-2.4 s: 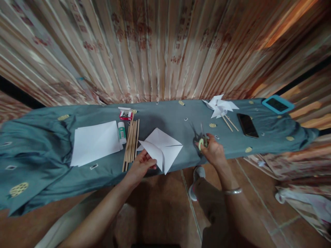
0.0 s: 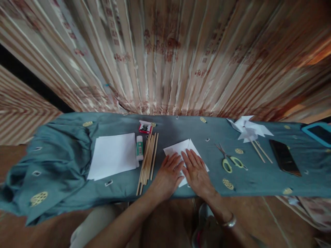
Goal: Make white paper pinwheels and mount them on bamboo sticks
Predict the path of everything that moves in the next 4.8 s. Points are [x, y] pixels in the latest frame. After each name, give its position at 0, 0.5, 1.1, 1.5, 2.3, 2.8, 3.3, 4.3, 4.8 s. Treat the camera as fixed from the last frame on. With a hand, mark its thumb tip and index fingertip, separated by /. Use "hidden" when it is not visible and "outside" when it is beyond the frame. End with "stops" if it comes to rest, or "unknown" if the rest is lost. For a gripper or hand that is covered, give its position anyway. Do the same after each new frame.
left hand: [183, 176]/[185, 164] [183, 181]/[185, 165] [154, 173]/[159, 164] [156, 167]/[161, 160] [178, 176]/[180, 163] [179, 174]/[182, 163] [179, 173]/[180, 161] [141, 144]/[140, 130] [126, 141]/[123, 128]
right hand: [183, 166]/[182, 153] [181, 164]/[181, 151] [176, 160]/[180, 146] [178, 163]/[180, 150] [197, 159]/[196, 150] [187, 163]/[184, 153] [189, 154]/[188, 144] [176, 156]/[172, 147] [153, 148]/[148, 143]

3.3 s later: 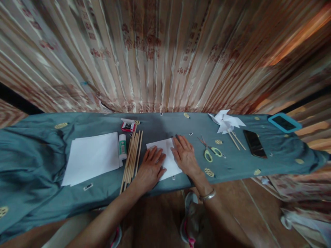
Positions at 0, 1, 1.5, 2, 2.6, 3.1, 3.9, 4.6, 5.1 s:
green and white glue stick: [123, 147] [123, 147] [123, 147] [123, 147] [123, 147] [123, 147] [129, 153] [162, 175] [170, 164]
white glue stick cap: [122, 138] [122, 138] [122, 138] [122, 138] [122, 138] [122, 138] [128, 138] [145, 153] [158, 167]
left hand: [164, 169]/[166, 157] [121, 143]/[120, 129] [105, 141]/[101, 127] [100, 144]/[97, 130] [102, 148]/[100, 134] [144, 161]/[150, 158] [114, 149]/[118, 141] [149, 158]/[150, 149] [173, 167]/[171, 159]
right hand: [173, 149]/[172, 139] [160, 152]/[156, 144] [136, 146]/[131, 142] [129, 128]/[128, 130] [128, 127]/[127, 127] [146, 134]/[143, 134] [118, 153]/[120, 145] [161, 178]/[157, 166] [168, 169]/[170, 152]

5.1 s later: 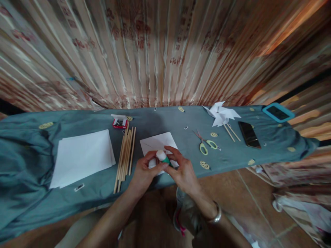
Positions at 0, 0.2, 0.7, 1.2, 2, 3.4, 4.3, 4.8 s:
green and white glue stick: [164, 159] [164, 160] [159, 159] [160, 161] [159, 164] [156, 165] [161, 161] [167, 157]
left hand: [166, 162]/[164, 154] [162, 157]/[163, 153] [155, 155]/[157, 149] [156, 157]/[158, 153] [156, 161]/[159, 158] [150, 160]/[155, 154] [159, 152]/[160, 149] [163, 151]/[165, 147]
right hand: [161, 164]/[163, 147] [158, 168]/[162, 149] [158, 169]/[158, 160] [160, 170]/[156, 163] [160, 173]/[155, 166] [161, 173]/[154, 174] [167, 170]/[160, 170] [172, 163]/[165, 165]

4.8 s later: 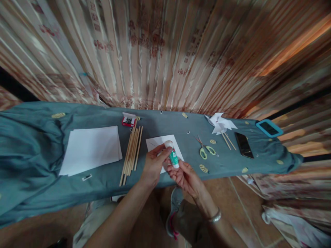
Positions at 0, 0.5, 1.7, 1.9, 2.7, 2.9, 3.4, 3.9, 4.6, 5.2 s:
green and white glue stick: [173, 156] [189, 150] [172, 146] [171, 146] [169, 147] [169, 147] [169, 146] [171, 147] stops
left hand: [173, 148]/[172, 146] [169, 162]/[169, 152] [157, 166]/[168, 158] stops
right hand: [178, 161]/[171, 163] [194, 148]/[193, 151] [168, 149]/[170, 148] [167, 151]/[169, 151] [165, 152]/[166, 149] [164, 152]/[165, 150] [166, 150]/[166, 148] [168, 151]/[168, 149] stops

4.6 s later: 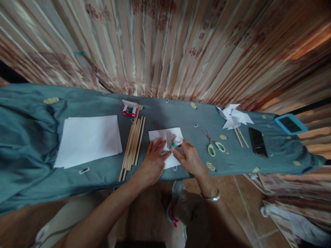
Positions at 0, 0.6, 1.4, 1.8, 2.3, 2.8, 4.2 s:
green and white glue stick: [175, 143] [174, 143] [173, 142] [173, 141] [174, 141] [175, 142] [188, 138]
left hand: [160, 162]/[172, 151] [161, 162]/[172, 152] [162, 162]/[172, 152] [161, 162]/[172, 151] [161, 162]/[172, 152] [161, 163]/[172, 152] [156, 142]/[162, 140]
right hand: [171, 148]/[172, 145] [170, 148]/[170, 145] [169, 147]/[169, 144] [169, 146]/[170, 143] [170, 146]/[171, 143] [172, 146]/[172, 143] [191, 136]/[185, 136]

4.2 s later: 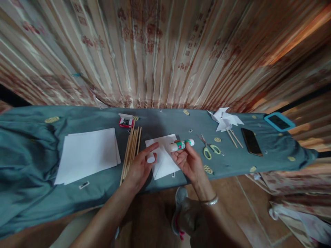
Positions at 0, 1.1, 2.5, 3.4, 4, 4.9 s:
green and white glue stick: [182, 145] [170, 153] [159, 162] [133, 176] [121, 145] [120, 143]
white glue stick cap: [151, 158] [150, 158] [144, 162] [126, 158] [118, 137] [118, 133]
left hand: [152, 151]/[157, 149] [153, 163]/[151, 150] [148, 168]/[146, 156] [126, 164]/[127, 152] [104, 163]/[98, 147] [152, 185]/[158, 174]
right hand: [184, 142]/[179, 143] [173, 155]/[171, 152] [162, 165]/[161, 158] [130, 177]/[131, 174] [117, 152]/[125, 142] [165, 172]/[161, 166]

